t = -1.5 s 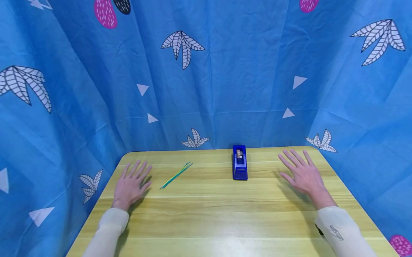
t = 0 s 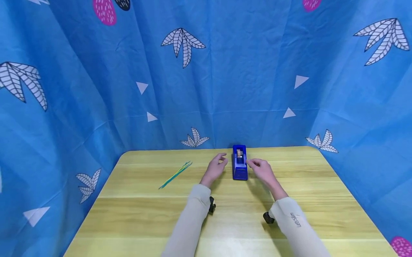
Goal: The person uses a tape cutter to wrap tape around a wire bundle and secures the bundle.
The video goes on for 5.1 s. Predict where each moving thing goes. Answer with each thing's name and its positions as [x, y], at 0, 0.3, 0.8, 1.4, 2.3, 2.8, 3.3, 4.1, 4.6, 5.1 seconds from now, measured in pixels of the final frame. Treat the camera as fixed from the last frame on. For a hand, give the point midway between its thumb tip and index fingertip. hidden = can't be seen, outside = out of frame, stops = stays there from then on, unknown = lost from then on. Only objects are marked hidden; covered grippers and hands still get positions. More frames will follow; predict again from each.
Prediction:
left hand: [228, 156] [231, 157] [235, 158] stops

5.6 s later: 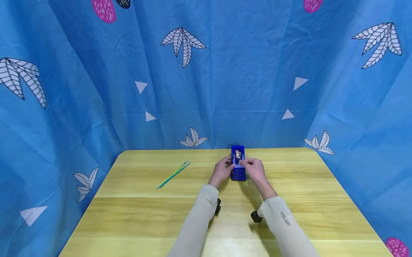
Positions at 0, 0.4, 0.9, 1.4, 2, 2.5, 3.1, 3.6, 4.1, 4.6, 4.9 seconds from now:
clear tape strip: [239, 162] [239, 162] [239, 164] [239, 165] [239, 167] [238, 168] [239, 169] [239, 170] [239, 171] [238, 175] [237, 176]
right hand: [242, 162] [241, 162] [242, 164] [242, 167] [241, 171] [241, 172] [240, 176] [240, 179] [239, 182] [238, 185] [238, 188]

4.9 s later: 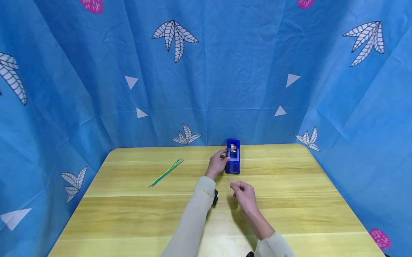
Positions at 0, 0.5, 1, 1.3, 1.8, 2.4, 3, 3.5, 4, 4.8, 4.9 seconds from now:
clear tape strip: [231, 173] [232, 174] [232, 175] [231, 177] [231, 181] [231, 183] [230, 184] stops
right hand: [231, 185] [232, 188] [231, 190] [231, 193] [230, 199] [230, 204] [229, 208] [229, 210] stops

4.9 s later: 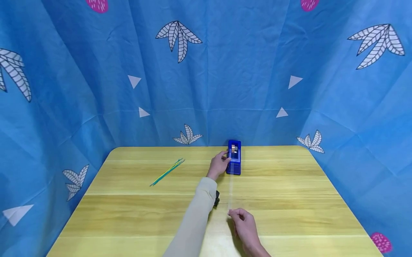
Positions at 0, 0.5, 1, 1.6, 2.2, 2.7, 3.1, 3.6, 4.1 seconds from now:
left hand: [230, 154] [229, 155] [218, 155] [181, 158] [164, 165] [162, 170] [162, 174] [164, 177] [163, 178]

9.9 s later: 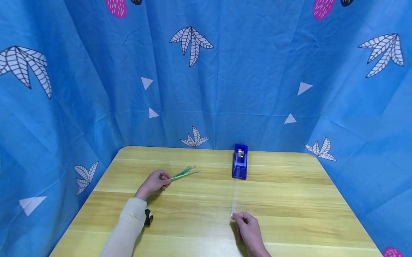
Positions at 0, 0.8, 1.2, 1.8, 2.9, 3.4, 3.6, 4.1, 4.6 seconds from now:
green and yellow wire bundle: [180, 176] [180, 175] [180, 175] [187, 177] [214, 188] [226, 195] [230, 198] [235, 203] [239, 206]
left hand: [173, 179] [172, 180] [173, 179] [179, 180] [203, 190] [214, 195] [217, 197] [222, 201] [225, 204]

